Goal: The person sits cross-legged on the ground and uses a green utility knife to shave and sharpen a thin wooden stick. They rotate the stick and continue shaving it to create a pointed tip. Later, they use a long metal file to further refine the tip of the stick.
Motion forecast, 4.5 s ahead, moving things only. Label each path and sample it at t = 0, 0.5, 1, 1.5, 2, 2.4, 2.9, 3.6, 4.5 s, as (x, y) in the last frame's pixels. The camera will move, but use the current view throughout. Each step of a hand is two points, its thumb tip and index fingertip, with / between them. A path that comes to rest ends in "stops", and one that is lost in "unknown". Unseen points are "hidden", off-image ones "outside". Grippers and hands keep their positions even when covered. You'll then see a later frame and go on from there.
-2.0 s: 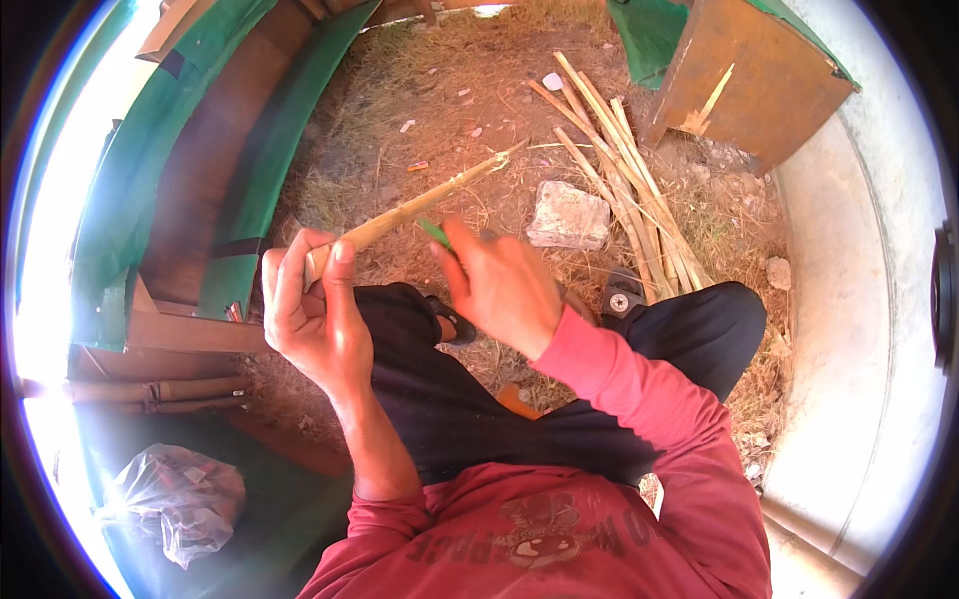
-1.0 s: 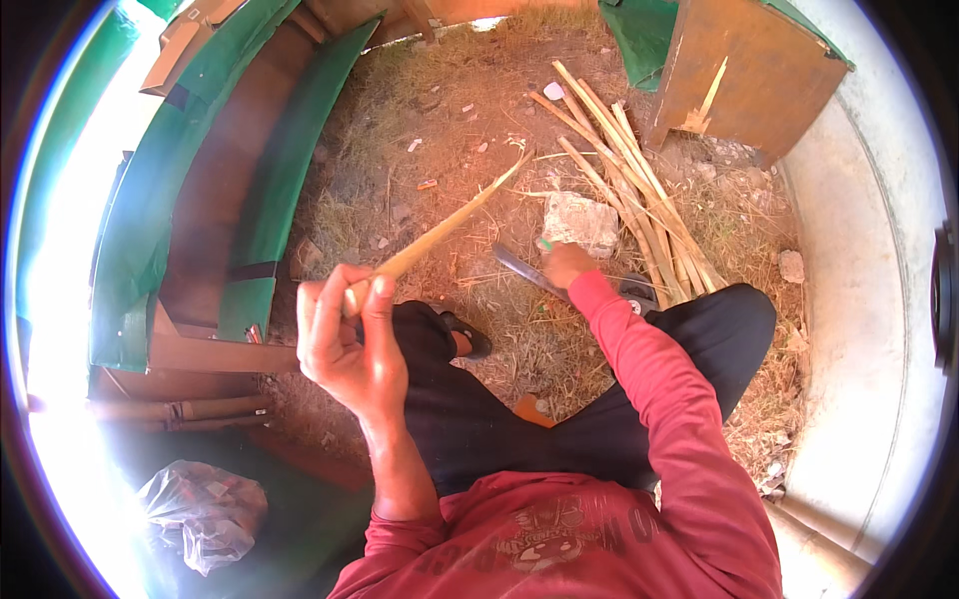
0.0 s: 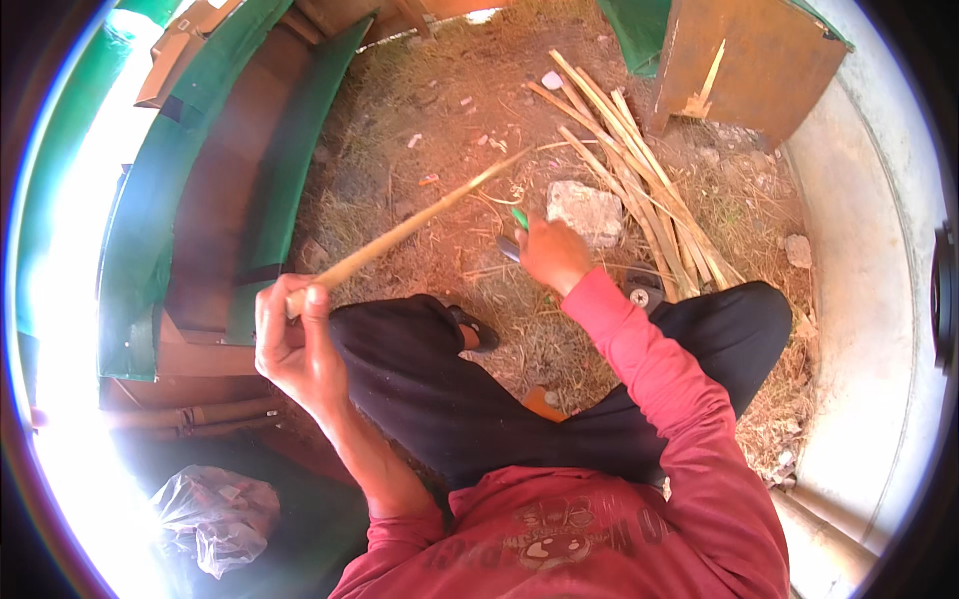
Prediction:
green utility knife: (520, 217) (437, 248) (409, 273) (455, 230) (504, 201) (498, 206) (508, 212) (439, 222) (461, 226)
left hand: (314, 282)/(306, 279) (322, 272)/(319, 270) (321, 278)/(321, 275) (322, 258)/(323, 257) (346, 261)/(346, 263) (340, 267)/(340, 268) (348, 268)/(341, 262) stops
right hand: (520, 243)/(534, 230) (441, 273)/(453, 259) (426, 296)/(433, 278) (456, 258)/(461, 243) (506, 218)/(509, 209) (498, 222)/(504, 216) (506, 221)/(512, 212) (436, 239)/(453, 233) (461, 243)/(469, 233)

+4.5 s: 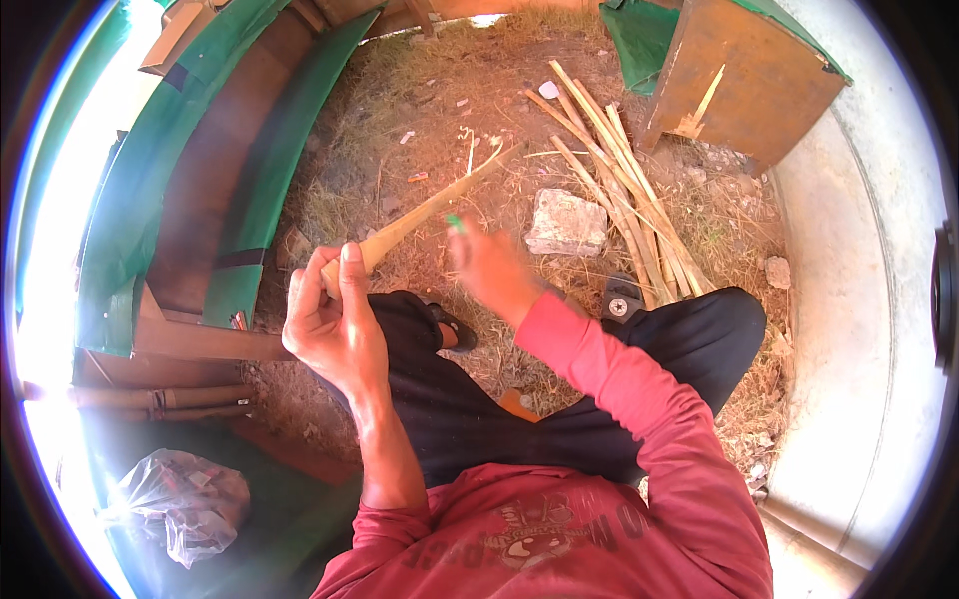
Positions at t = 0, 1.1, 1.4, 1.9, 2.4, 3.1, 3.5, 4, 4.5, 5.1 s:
long bamboo strip: (415, 216) (401, 236) (402, 240) (395, 235) (400, 235) (411, 222) (403, 232) (396, 235) (391, 235) (406, 228)
green utility knife: (454, 223) (488, 221) (474, 225) (477, 223) (456, 218) (544, 219) (476, 214) (486, 206) (473, 217) (488, 219)
left hand: (348, 249)/(345, 248) (316, 281)/(303, 272) (324, 281)/(313, 275) (312, 279)/(302, 276) (317, 267)/(311, 266) (313, 270)/(306, 270) (330, 274)/(317, 272) (323, 285)/(310, 277) (328, 280)/(313, 272) (337, 268)/(321, 264)
right hand: (452, 239)/(460, 231) (489, 227)/(496, 227) (475, 237)/(484, 234) (476, 232)/(484, 226) (464, 225)/(471, 217) (541, 225)/(551, 231) (480, 218)/(487, 218) (486, 213)/(493, 214) (477, 225)/(486, 224) (487, 234)/(494, 226)

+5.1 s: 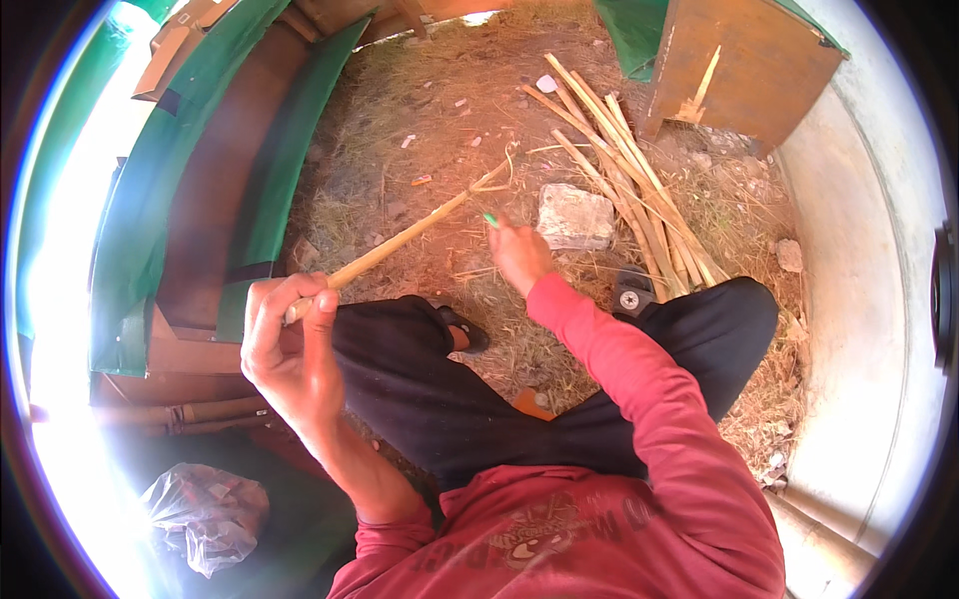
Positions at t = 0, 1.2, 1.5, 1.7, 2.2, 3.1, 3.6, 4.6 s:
long bamboo strip: (399, 240) (377, 258) (377, 261) (377, 264) (389, 259) (377, 263) (389, 260) (382, 250)
green utility knife: (491, 220) (442, 256) (436, 254) (412, 282) (414, 275) (423, 262) (416, 278) (440, 242)
left hand: (333, 284)/(317, 282) (319, 295)/(326, 315) (321, 301)/(327, 317) (326, 298)/(330, 314) (350, 307)/(335, 301) (329, 310)/(320, 313) (364, 300)/(349, 298) (339, 284)/(329, 289)
right hand: (491, 235)/(499, 227) (442, 271)/(450, 261) (432, 265)/(442, 255) (412, 293)/(423, 283) (420, 291)/(429, 283) (425, 278)/(433, 268) (417, 291)/(419, 273) (436, 251)/(445, 245)

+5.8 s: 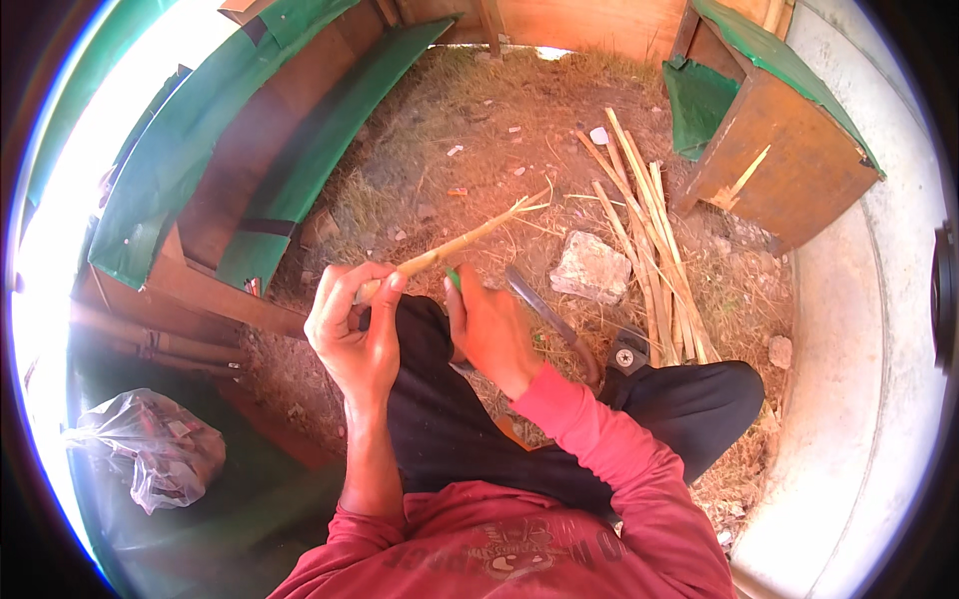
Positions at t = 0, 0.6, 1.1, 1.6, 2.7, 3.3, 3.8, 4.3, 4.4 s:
long bamboo strip: (447, 249) (450, 245) (452, 245) (449, 246) (444, 246) (451, 239) (451, 245) (467, 243) (464, 243)
green utility knife: (454, 279) (483, 257) (501, 248) (493, 251) (501, 250) (459, 276) (456, 273) (468, 268) (467, 269)
left hand: (394, 274)/(384, 270) (408, 269)/(396, 259) (407, 271)/(396, 263) (389, 257)/(386, 267) (379, 262)/(378, 275) (401, 284)/(383, 274) (402, 286)/(389, 277) (422, 292)/(402, 284) (421, 291)/(398, 284)
right hand: (456, 284)/(465, 276) (485, 265)/(493, 265) (496, 260)/(501, 258) (488, 266)/(499, 264) (495, 258)/(503, 253) (458, 285)/(468, 280) (459, 283)/(469, 277) (472, 277)/(481, 273) (464, 281)/(473, 277)

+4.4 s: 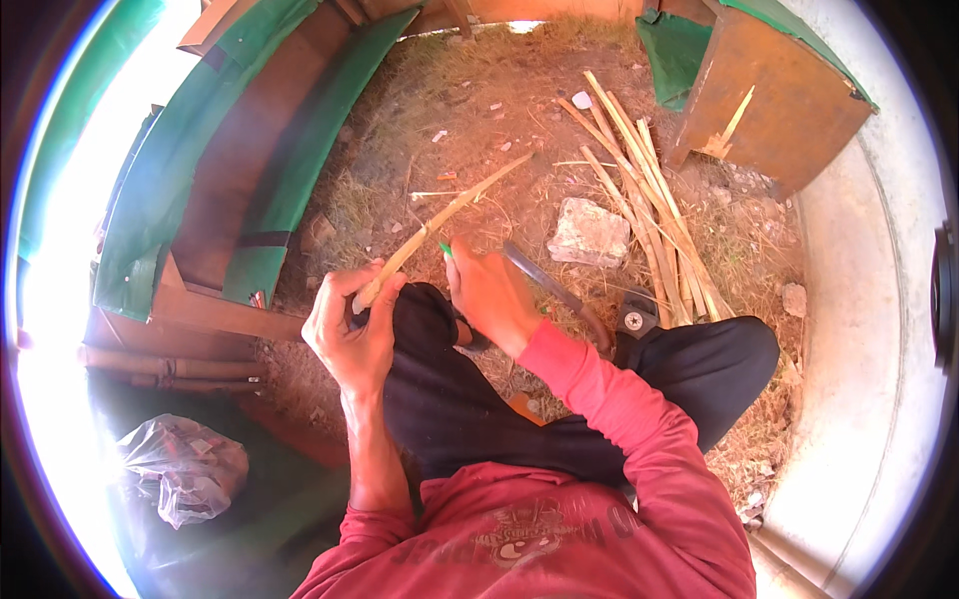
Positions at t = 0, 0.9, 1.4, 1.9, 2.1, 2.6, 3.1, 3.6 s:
long bamboo strip: (432, 225) (452, 235) (432, 230) (462, 247) (457, 248) (397, 222) (419, 188) (342, 127)
green utility knife: (447, 250) (492, 231) (471, 241) (487, 232) (486, 234) (471, 230) (498, 200) (464, 191)
left hand: (397, 279)/(372, 275) (413, 291)/(394, 287) (397, 295)/(374, 292) (442, 322)/(417, 314) (443, 321)/(419, 311) (365, 266)/(326, 251) (406, 197)/(372, 188) (246, 40)/(241, 36)
right hand: (446, 263)/(454, 257) (485, 242)/(493, 243) (469, 249)/(481, 247) (493, 239)/(501, 235) (482, 240)/(492, 240) (468, 238)/(480, 239) (487, 211)/(490, 224) (457, 212)/(469, 199)

